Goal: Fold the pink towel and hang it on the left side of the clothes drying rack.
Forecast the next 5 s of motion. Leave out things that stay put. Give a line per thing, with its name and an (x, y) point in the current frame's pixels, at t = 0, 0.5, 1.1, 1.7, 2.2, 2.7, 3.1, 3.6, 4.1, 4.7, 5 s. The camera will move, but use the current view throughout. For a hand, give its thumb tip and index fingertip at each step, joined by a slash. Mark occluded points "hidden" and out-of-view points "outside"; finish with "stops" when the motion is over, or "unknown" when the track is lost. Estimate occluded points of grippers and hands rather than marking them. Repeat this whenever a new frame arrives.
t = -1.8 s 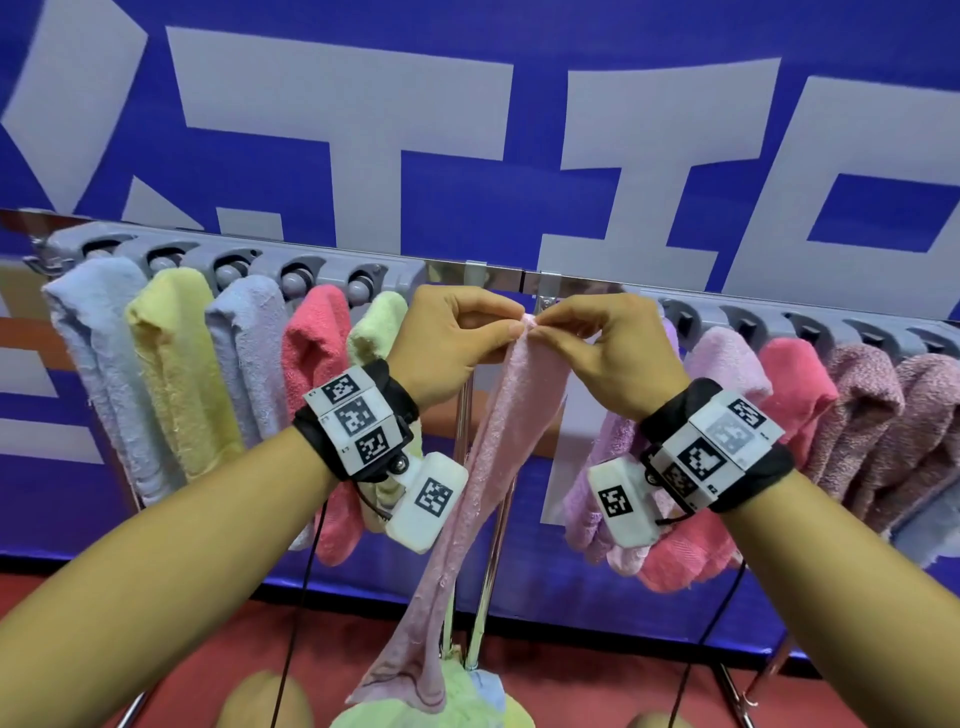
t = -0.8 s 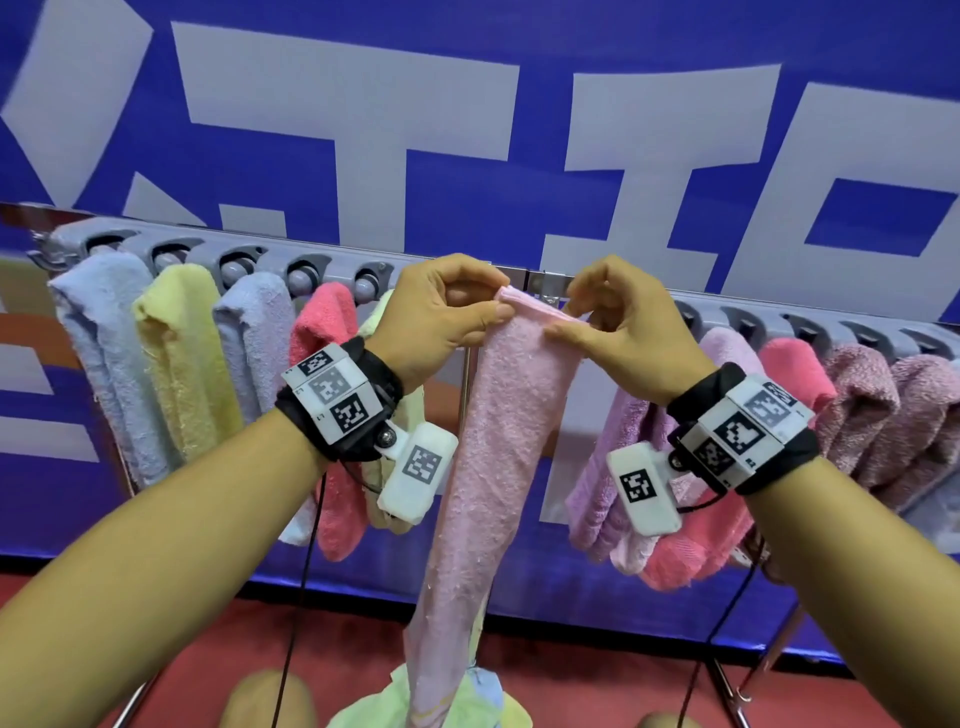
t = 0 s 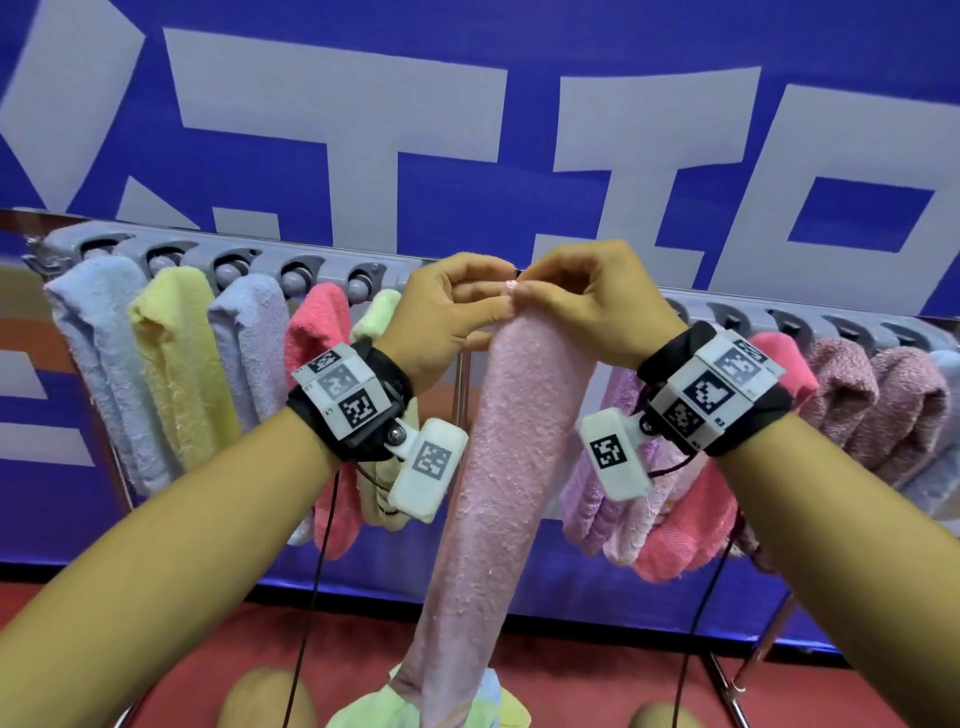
light pink towel with striped end: (495, 495) (497, 424) (453, 484) (466, 436) (464, 475) (446, 433) (430, 449) (297, 438) (131, 392) outside outside
left hand: (518, 304)/(514, 279) (513, 389)/(492, 410) (540, 356)/(508, 381) (474, 363)/(450, 388) (507, 367)/(494, 396) (465, 343)/(465, 371) (443, 356)/(431, 376) (304, 297)/(303, 307) (128, 296)/(151, 290) outside outside
right hand: (514, 283)/(515, 289) (638, 261)/(640, 268) (505, 361)/(481, 345) (537, 363)/(560, 376) (500, 368)/(512, 387) (507, 364)/(522, 383) (465, 342)/(474, 353) (333, 315)/(330, 312) (142, 298)/(140, 287) (8, 248)/outside (23, 229)/outside

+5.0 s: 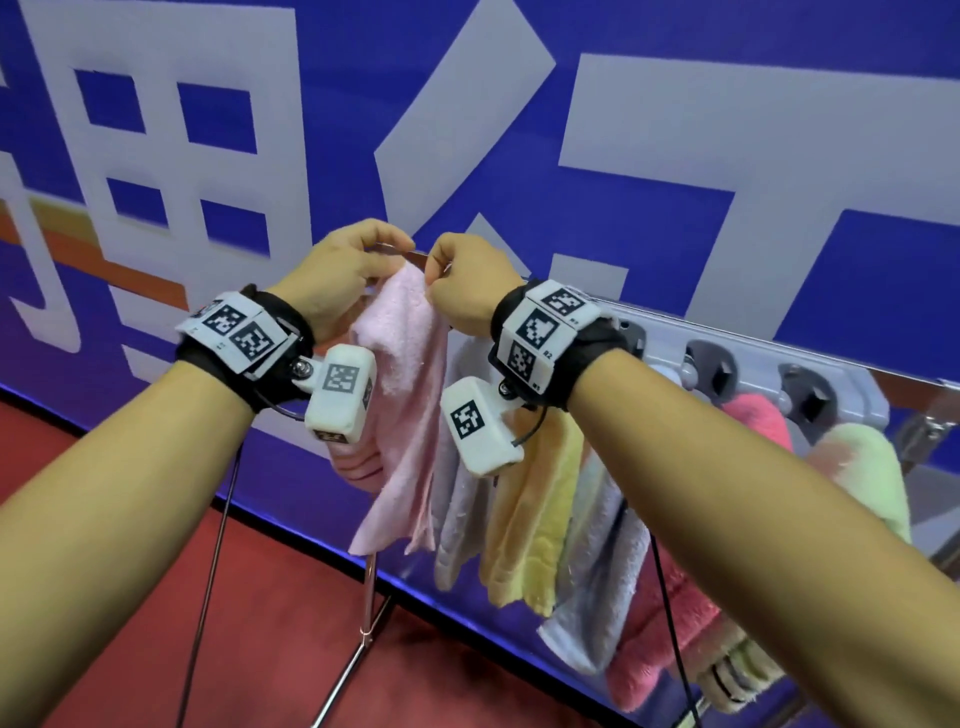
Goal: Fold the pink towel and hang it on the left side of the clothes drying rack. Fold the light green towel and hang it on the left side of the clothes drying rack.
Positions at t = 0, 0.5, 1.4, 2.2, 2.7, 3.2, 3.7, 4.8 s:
light pink towel with striped end: (398, 402) (419, 407) (407, 444) (416, 443) (410, 440) (421, 418) (433, 554) (433, 554)
left hand: (401, 269)/(413, 252) (419, 300)/(432, 288) (382, 368)/(429, 293) (411, 365)/(432, 302) (434, 338)/(439, 303) (402, 354)/(422, 310) (582, 388)/(571, 304) outside
right hand: (436, 289)/(422, 285) (462, 303)/(439, 308) (398, 377)/(429, 349) (428, 369)/(439, 357) (439, 367)/(460, 376) (492, 344)/(472, 322) (595, 405)/(600, 348) outside

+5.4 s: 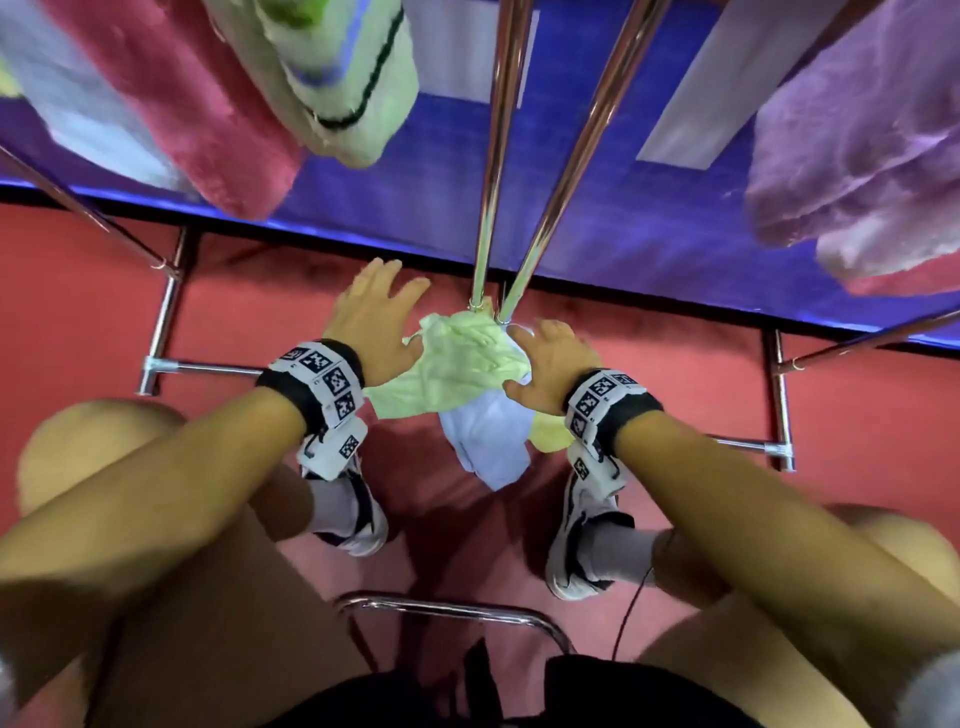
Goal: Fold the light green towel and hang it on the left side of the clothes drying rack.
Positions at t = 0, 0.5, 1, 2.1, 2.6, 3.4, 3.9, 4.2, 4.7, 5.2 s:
light green towel: (454, 363) (454, 363) (468, 354) (477, 341) (476, 450) (501, 397) (522, 390) (508, 395) (492, 420) (494, 415)
left hand: (424, 341)/(417, 285) (448, 351)/(448, 299) (437, 375)/(433, 326) (461, 296)/(451, 303) (530, 462)/(513, 433) (425, 407)/(451, 402) (404, 368)/(403, 376) (433, 364)/(417, 389) (507, 399)/(512, 384) (507, 381)/(511, 370)
right hand: (507, 385)/(513, 328) (462, 406)/(461, 375) (473, 424)/(474, 396) (543, 356)/(561, 361) (536, 398)/(541, 400) (610, 364)/(592, 369) (698, 349)/(688, 398) (615, 375)/(608, 397) (535, 419)/(526, 410) (529, 397)/(520, 400)

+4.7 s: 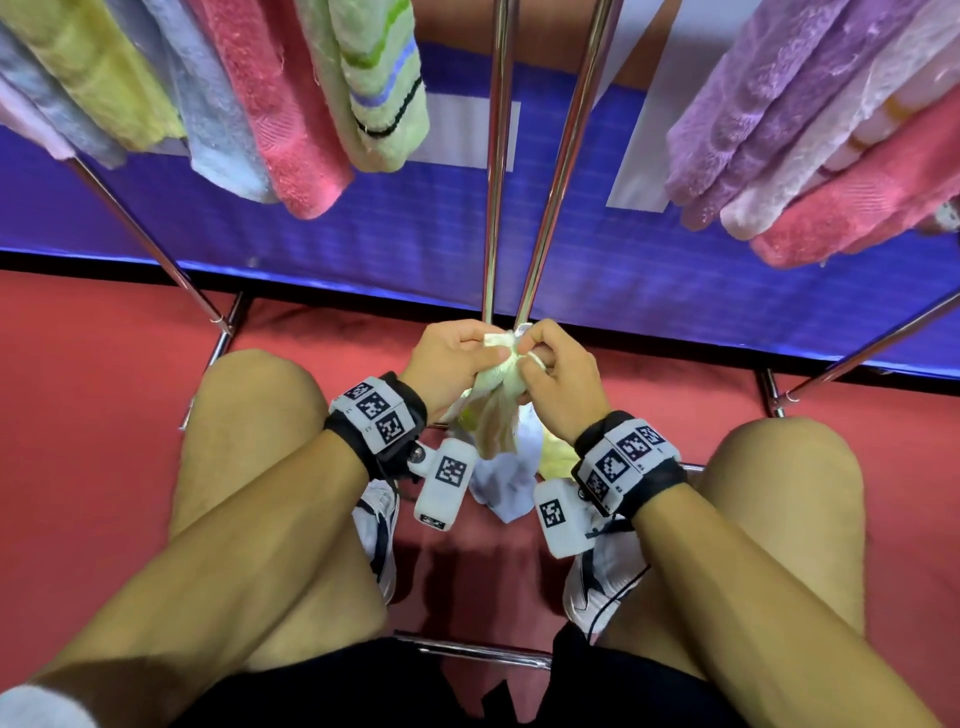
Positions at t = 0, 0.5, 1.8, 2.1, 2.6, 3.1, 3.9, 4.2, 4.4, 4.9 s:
light green towel: (495, 393) (497, 390) (508, 405) (507, 406) (505, 383) (483, 365) (487, 344) (501, 274) (521, 188) (558, 20)
left hand: (504, 358)/(508, 344) (504, 344)/(507, 335) (526, 356)/(534, 353) (526, 358)/(532, 357) (500, 333)/(512, 328) (453, 303)/(468, 311) (417, 270)/(433, 280) (398, 121)/(426, 145) outside unknown
right hand: (527, 368)/(518, 356) (521, 352)/(514, 353) (514, 353)/(522, 369) (515, 356)/(522, 371) (534, 379)/(535, 378) (539, 369)/(551, 383) (572, 307)/(576, 322) (622, 175)/(633, 200) outside unknown

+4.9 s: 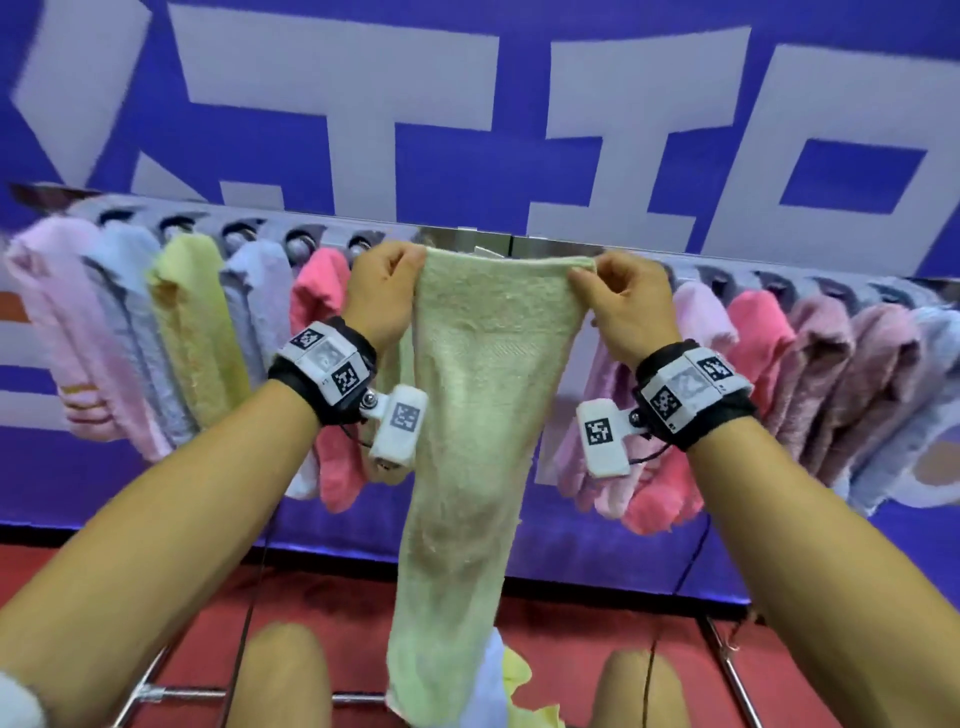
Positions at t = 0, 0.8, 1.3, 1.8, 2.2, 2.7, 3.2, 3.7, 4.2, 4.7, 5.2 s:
light green towel: (473, 465) (472, 451) (473, 429) (470, 435) (462, 431) (484, 442) (461, 446) (458, 434) (462, 435) (477, 418) (502, 381)
left hand: (426, 243)/(436, 271) (470, 259)/(462, 296) (430, 260)/(432, 286) (461, 262)/(454, 293) (492, 279)/(494, 294) (493, 278)/(508, 289) (488, 280)/(498, 301) (493, 315)/(496, 298) (470, 283)/(479, 268) (486, 263)/(492, 250) (493, 334)/(485, 345)
right hand: (572, 263)/(579, 285) (543, 284)/(550, 287) (568, 291)/(540, 296) (543, 300)/(518, 309) (507, 317)/(503, 318) (494, 293)/(507, 295) (487, 298)/(495, 297) (489, 299)/(505, 305) (522, 295)/(530, 295) (502, 265)/(507, 268) (594, 219)/(603, 214)

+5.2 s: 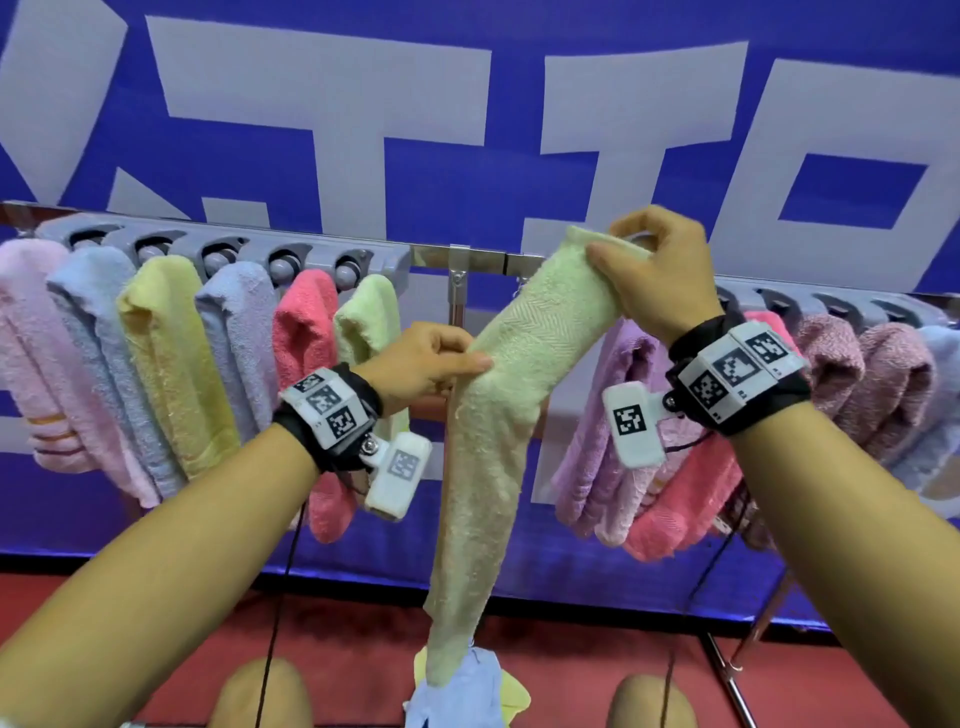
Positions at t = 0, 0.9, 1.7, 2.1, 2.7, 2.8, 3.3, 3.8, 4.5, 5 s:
light green towel: (498, 413) (444, 420) (455, 433) (460, 463) (440, 460) (435, 460) (425, 457) (424, 468) (389, 428) (360, 372)
left hand: (487, 362)/(480, 374) (446, 373)/(438, 383) (453, 366)/(436, 379) (483, 341)/(484, 363) (453, 359)/(453, 376) (456, 360)/(449, 383) (437, 352)/(443, 368) (438, 351)/(445, 345) (361, 308)/(381, 299) (338, 235)/(363, 226)
right hand: (594, 242)/(603, 237) (543, 327)/(564, 339) (530, 365)/(527, 366) (487, 369)/(489, 374) (446, 367)/(454, 384) (450, 368)/(458, 385) (446, 363)/(452, 378) (458, 354)/(468, 367) (410, 319)/(405, 320) (388, 240)/(377, 239)

